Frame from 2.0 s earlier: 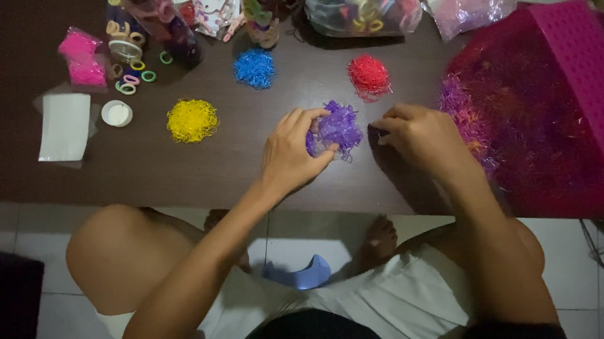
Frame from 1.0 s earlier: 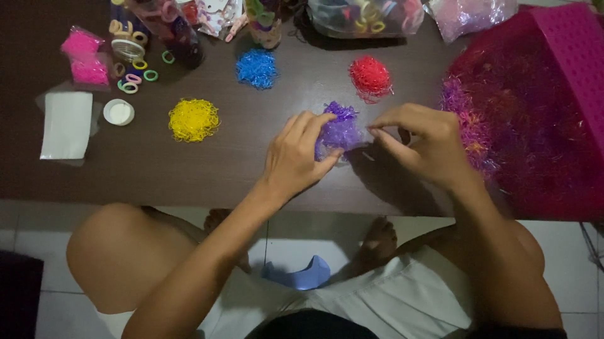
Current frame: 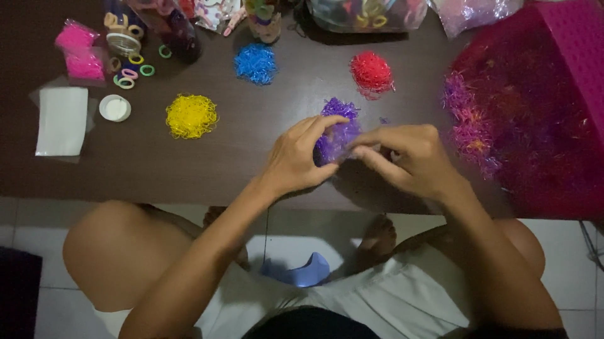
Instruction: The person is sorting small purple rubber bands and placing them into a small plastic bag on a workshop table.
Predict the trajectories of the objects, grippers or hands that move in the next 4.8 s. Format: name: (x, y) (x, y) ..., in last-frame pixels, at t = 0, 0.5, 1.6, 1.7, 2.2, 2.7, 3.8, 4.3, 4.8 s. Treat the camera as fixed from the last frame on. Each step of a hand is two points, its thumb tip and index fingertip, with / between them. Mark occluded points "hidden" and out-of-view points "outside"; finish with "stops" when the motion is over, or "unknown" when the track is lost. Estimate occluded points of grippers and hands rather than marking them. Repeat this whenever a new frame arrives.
small clear plastic bag of purple rubber bands: (334, 144) (330, 156) (323, 128) (327, 134) (340, 142) (334, 146) (344, 132) stops
small purple rubber band: (384, 121) (384, 121) (384, 123) (387, 120) (369, 132) hidden hidden hidden hidden
left hand: (334, 164)/(346, 118) (332, 170)/(351, 126) (334, 146)/(325, 107) (337, 152)/(334, 112) (337, 156)/(342, 120) (336, 155)/(342, 119) (338, 140)/(341, 114) (339, 140)/(340, 129) (340, 140)/(340, 130)
right hand: (355, 150)/(350, 144) (341, 174)/(330, 156) (394, 126)/(394, 120) (388, 126)/(391, 122) (371, 136)/(373, 133) (364, 152)/(349, 138) (390, 124)/(362, 139) (385, 130)/(354, 125) (380, 135)/(352, 129)

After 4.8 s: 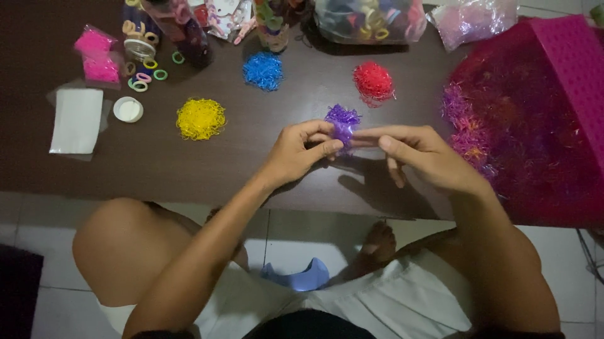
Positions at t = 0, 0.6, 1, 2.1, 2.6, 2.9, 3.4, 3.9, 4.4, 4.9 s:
small clear plastic bag of purple rubber bands: (343, 137) (343, 142) (341, 146) (332, 145) (332, 147) (333, 148) (342, 144) (366, 135) (370, 137) (355, 150)
left hand: (341, 144)/(342, 135) (342, 147)/(342, 136) (340, 142)/(340, 135) (330, 142)/(331, 143) (329, 138)/(336, 136) (331, 138)/(333, 139) (334, 135)/(338, 130) outside outside (295, 157)/(241, 79)
right hand: (380, 138)/(353, 133) (378, 151)/(353, 141) (369, 164)/(350, 146) (348, 182)/(336, 155) (346, 178)/(339, 162) (349, 182)/(341, 163) (355, 163)/(360, 164) (377, 147)/(382, 150) (376, 148)/(383, 147) (360, 163)/(369, 166)

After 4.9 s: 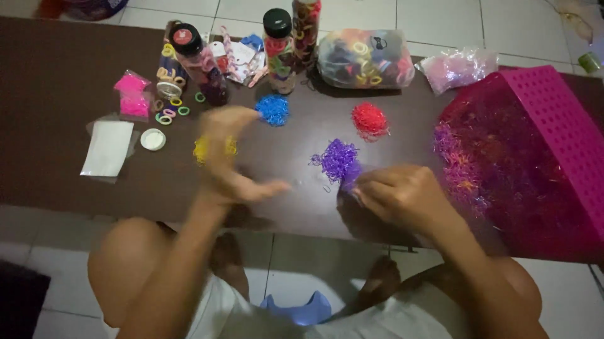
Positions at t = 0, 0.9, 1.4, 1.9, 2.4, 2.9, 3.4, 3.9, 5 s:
small clear plastic bag of purple rubber bands: (351, 178) (322, 178) (258, 135) (237, 132) (233, 133) (278, 148) (286, 152) (286, 154) (253, 140)
left hand: (298, 183)/(254, 115) (332, 185)/(333, 164) (279, 137)/(268, 123) (262, 131)/(248, 118) (259, 129)/(245, 115) (297, 154)/(287, 138) (303, 156)/(295, 140) (305, 157)/(296, 140) (274, 144)/(271, 104)
right hand: (355, 190)/(364, 193) (356, 195)/(358, 175) (463, 143)/(458, 103) (435, 157)/(448, 99) (414, 154)/(429, 104) (361, 179)/(360, 158) (364, 180)/(365, 160) (379, 167)/(377, 162) (376, 172)/(379, 163)

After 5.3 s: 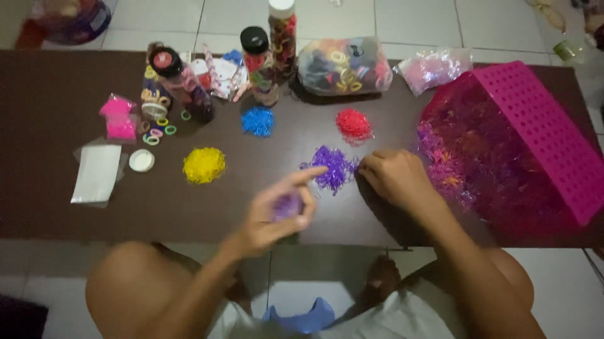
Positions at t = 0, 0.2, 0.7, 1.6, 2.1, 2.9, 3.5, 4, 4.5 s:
small clear plastic bag of purple rubber bands: (287, 205) (325, 224) (331, 226) (324, 218) hidden hidden hidden hidden hidden
left hand: (311, 220)/(322, 169) (343, 239)/(355, 185) (341, 237)/(360, 201) (340, 222)/(357, 202) (237, 150)/(249, 129) (71, 113)/(83, 98) unknown

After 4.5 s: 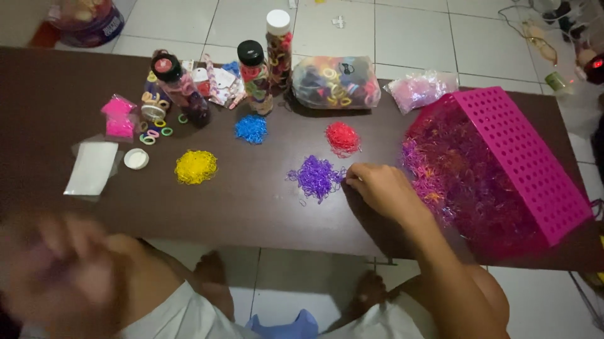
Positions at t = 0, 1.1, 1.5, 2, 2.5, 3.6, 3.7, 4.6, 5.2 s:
small clear plastic bag of purple rubber bands: hidden (303, 185) (307, 187) (297, 186) (299, 187) (302, 194) (300, 195) (317, 190) (311, 189)
left hand: (47, 237)/(42, 228) (313, 192)/(311, 170) (310, 194)/(311, 173) (311, 193)/(305, 172) (311, 198)/(304, 178) (314, 202)/(309, 183) (321, 207)/(311, 182) (312, 196)/(314, 179) (313, 192)/(318, 181)
right hand: (349, 181)/(350, 178) (344, 179)/(341, 177) (336, 183)/(331, 179) (351, 174)/(349, 168) (342, 180)/(343, 177) (312, 207)/(315, 192) (308, 203)/(311, 199) (331, 212)/(331, 190) (330, 217)/(319, 190)

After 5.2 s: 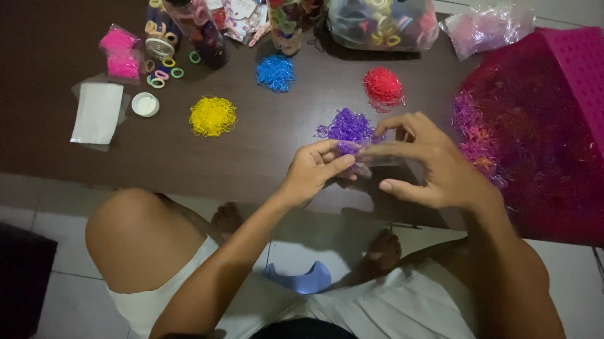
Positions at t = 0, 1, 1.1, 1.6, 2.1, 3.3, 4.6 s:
small clear plastic bag of purple rubber bands: (354, 154) (335, 139) (336, 139) (336, 143) (336, 143) (357, 149) (346, 157)
pinch of purple rubber bands: hidden (382, 137) (382, 137) (393, 137) (389, 139) (394, 141) hidden
left hand: (356, 158)/(360, 144) (329, 137)/(335, 127) (329, 138)/(336, 128) (332, 140)/(338, 129) (333, 141)/(339, 129) (354, 164)/(356, 143) (354, 165)/(355, 145)
right hand: (379, 189)/(365, 156) (396, 149)/(399, 127) (387, 150)/(388, 132) (401, 136)/(402, 133) (394, 147)/(399, 133) (395, 148)/(397, 137) (380, 180)/(360, 153)

